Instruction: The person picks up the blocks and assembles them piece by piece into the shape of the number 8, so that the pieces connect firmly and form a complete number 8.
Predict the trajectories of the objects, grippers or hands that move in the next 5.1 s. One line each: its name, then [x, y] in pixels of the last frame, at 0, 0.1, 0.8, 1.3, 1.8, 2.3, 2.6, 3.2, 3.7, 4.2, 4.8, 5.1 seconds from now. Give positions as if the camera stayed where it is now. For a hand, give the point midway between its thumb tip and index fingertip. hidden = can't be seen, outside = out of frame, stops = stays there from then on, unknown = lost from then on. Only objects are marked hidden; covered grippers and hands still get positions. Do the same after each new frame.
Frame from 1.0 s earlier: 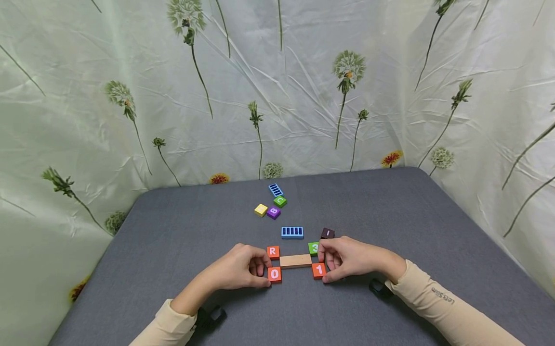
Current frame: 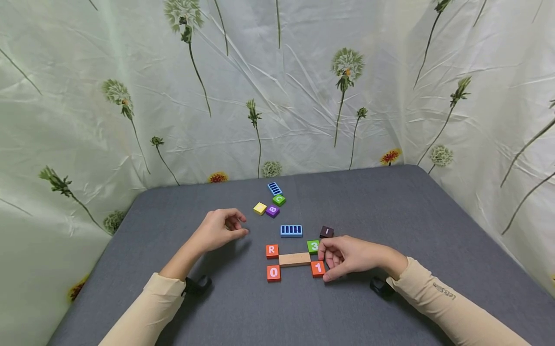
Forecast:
yellow square tile: [260, 208] [260, 208] [260, 208] [260, 208] [260, 209] [259, 209] [258, 210] [258, 216] [262, 224] [265, 234] [273, 256] [278, 271]
left hand: [243, 230] [243, 225] [252, 212] [257, 210] [258, 210] [257, 211] [256, 212] [257, 219] [261, 228] [264, 241] [272, 263] [275, 279]

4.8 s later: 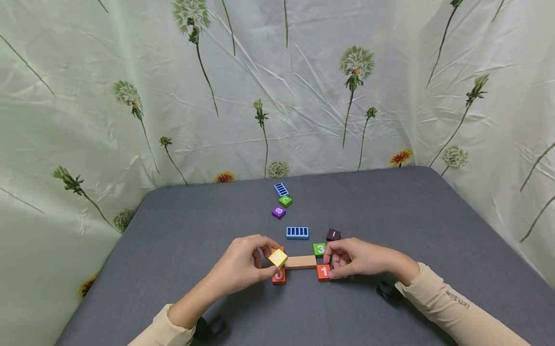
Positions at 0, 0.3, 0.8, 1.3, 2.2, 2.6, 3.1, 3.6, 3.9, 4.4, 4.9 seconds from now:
yellow square tile: [277, 259] [283, 274] [288, 294] [286, 299] [287, 298] [286, 296] stops
left hand: [276, 265] [279, 281] [285, 301] [285, 306] [281, 310] [279, 307] [278, 303] stops

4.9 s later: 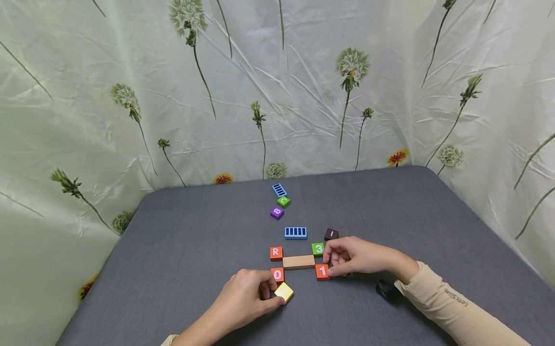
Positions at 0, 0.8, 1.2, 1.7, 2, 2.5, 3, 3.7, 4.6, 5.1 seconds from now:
dark brown square tile with a white mark: [331, 235] [331, 235] [331, 235] [331, 235] [331, 235] [331, 236] [332, 237] [336, 244] [327, 275] [325, 289]
right hand: [327, 271] [335, 241] [334, 237] [332, 238] [332, 238] [334, 239] [335, 241] [340, 248] [332, 284] [330, 296]

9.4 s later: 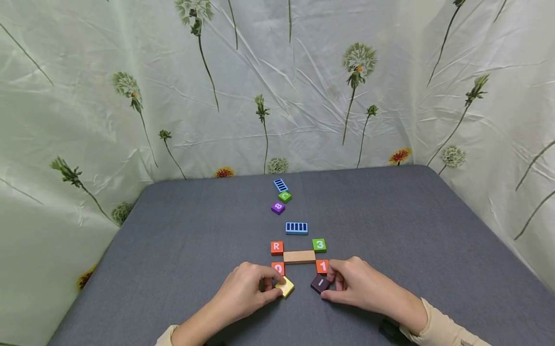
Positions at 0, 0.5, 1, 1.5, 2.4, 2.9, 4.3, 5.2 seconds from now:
blue rectangular block with dark stripes: [297, 228] [297, 228] [297, 228] [297, 228] [297, 228] [297, 228] [297, 227] [302, 244]
right hand: [323, 294] [323, 294] [325, 292] [327, 261] [314, 232] [310, 233] [304, 230] [312, 246]

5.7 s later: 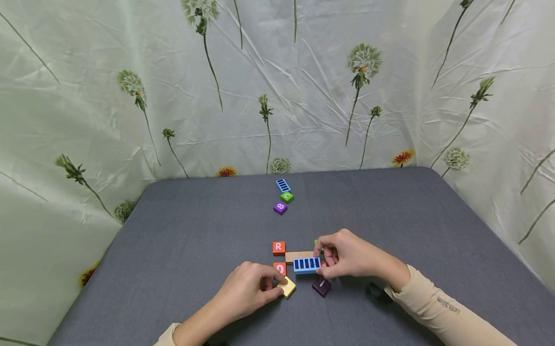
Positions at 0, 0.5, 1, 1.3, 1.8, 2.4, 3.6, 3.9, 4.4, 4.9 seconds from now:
blue rectangular block with dark stripes: [307, 265] [306, 284] [306, 299] [305, 304] [306, 304] [306, 305] [306, 299] stops
right hand: [317, 268] [316, 287] [316, 302] [316, 307] [317, 309] [312, 309] [312, 303] [312, 297] [319, 274] [326, 254]

